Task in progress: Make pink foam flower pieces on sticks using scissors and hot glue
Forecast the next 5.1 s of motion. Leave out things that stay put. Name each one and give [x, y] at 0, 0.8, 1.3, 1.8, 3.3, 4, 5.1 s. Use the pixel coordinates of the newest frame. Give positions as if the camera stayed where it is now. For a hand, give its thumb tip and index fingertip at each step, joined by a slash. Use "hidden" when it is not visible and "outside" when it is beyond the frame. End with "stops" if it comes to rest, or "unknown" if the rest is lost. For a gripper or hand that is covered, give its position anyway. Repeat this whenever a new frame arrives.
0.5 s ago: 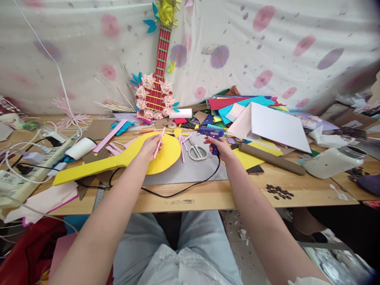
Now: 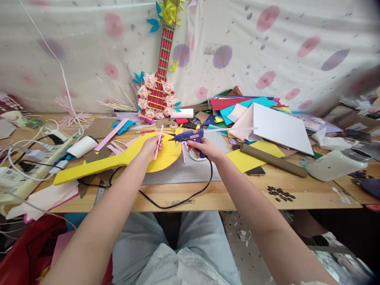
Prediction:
blue hot glue gun: [191, 138] [186, 139] [187, 143] hidden [214, 139] stops
white-handled scissors: [195, 154] [195, 154] [195, 154] [195, 154] [196, 143] [171, 147] [172, 148]
left hand: [161, 136]/[164, 136] [160, 133]/[160, 136] [160, 135]/[158, 141] [157, 138]/[158, 140] [148, 141]/[148, 136] [148, 143]/[150, 140] [149, 143]/[151, 139]

